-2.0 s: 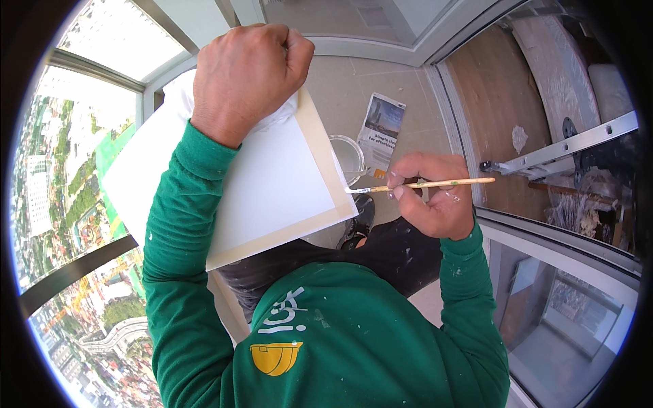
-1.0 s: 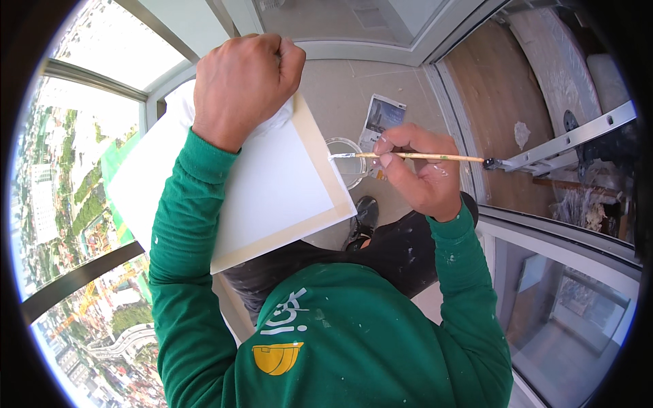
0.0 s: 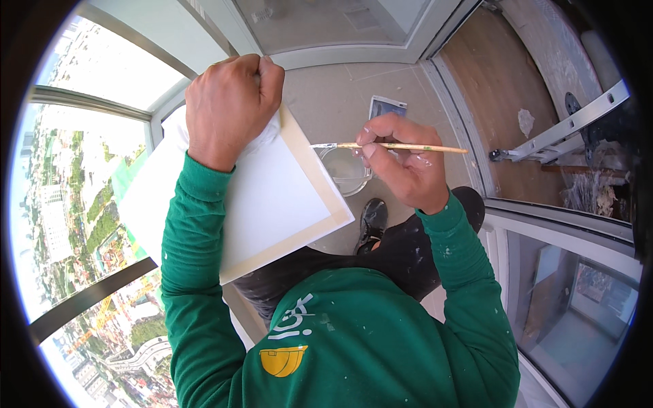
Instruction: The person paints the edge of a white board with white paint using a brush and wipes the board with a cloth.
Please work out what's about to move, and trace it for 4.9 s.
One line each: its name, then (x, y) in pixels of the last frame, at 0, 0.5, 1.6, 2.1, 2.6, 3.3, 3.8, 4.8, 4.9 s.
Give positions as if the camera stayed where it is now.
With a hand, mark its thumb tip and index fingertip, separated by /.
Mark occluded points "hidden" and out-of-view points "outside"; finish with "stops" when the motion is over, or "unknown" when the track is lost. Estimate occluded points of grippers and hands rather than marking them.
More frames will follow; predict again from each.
thin wooden paintbrush: (390, 146) (394, 156) (402, 182) (379, 154) (403, 206) (407, 206) (386, 133) (338, 166) (337, 167)
white board with taped edges: (241, 191) (239, 193) (238, 194) (237, 193) (236, 194) (236, 195) (234, 195) (236, 179) (235, 178)
left hand: (266, 61)/(252, 82) (267, 61)/(254, 84) (267, 60)/(257, 84) (267, 60)/(257, 86) (268, 59)/(256, 86) (269, 59)/(258, 85) (262, 63)/(249, 87) (242, 67)/(231, 95) (241, 67)/(230, 96)
right hand: (369, 149)/(365, 147) (370, 158)/(367, 154) (380, 182)/(373, 175) (359, 154)/(355, 146) (383, 203)/(376, 197) (388, 208)/(385, 204) (375, 142)/(374, 140) (339, 167)/(339, 167) (338, 168)/(338, 168)

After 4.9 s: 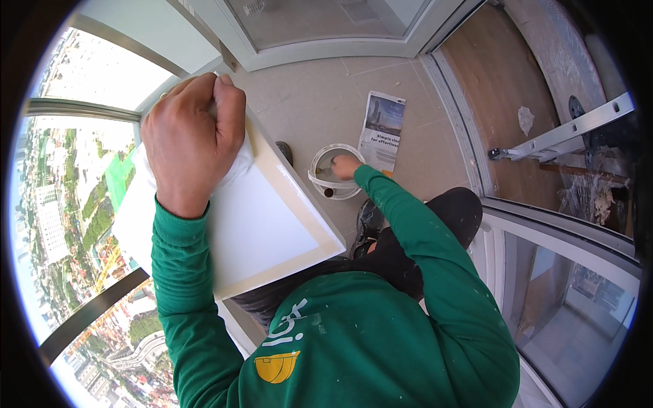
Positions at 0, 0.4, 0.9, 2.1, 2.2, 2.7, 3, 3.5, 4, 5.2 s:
thin wooden paintbrush: (333, 165) (331, 166) (331, 168) (365, 150) (368, 151) (373, 149) (383, 151) (391, 156) (372, 159) (378, 157)
white cloth: (235, 166) (234, 165) (235, 165) (237, 166) (236, 168) (237, 166) (238, 166) (242, 163) (241, 161) (246, 160)
left hand: (226, 77)/(215, 110) (223, 78)/(214, 111) (225, 77)/(215, 110) (243, 72)/(228, 99) (242, 71)/(228, 98) (243, 72)/(230, 98) (244, 73)/(230, 98) (247, 72)/(235, 96) (247, 66)/(230, 93) (259, 65)/(245, 87)
right hand: (334, 167)/(334, 166) (333, 171)/(334, 171) (334, 173)/(334, 172) (355, 158)/(354, 155) (360, 160)/(358, 155) (364, 157)/(363, 154) (378, 154)/(375, 149) (388, 158)/(383, 152) (368, 163)/(367, 158) (376, 152)/(381, 154)

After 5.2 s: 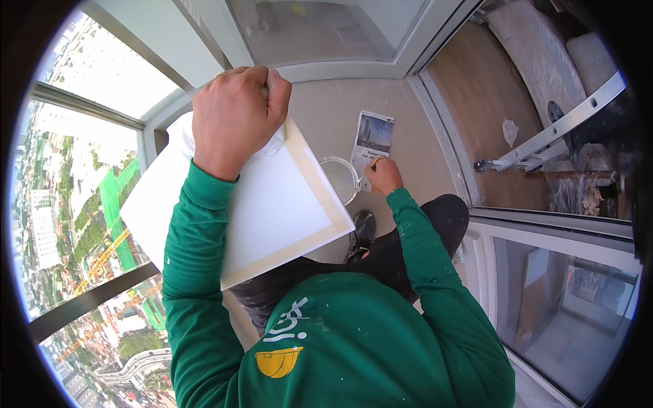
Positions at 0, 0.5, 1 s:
thin wooden paintbrush: (368, 169) (393, 129) (375, 114)
right hand: (367, 165)/(372, 167) (390, 131)/(386, 126) (355, 119)/(352, 111)

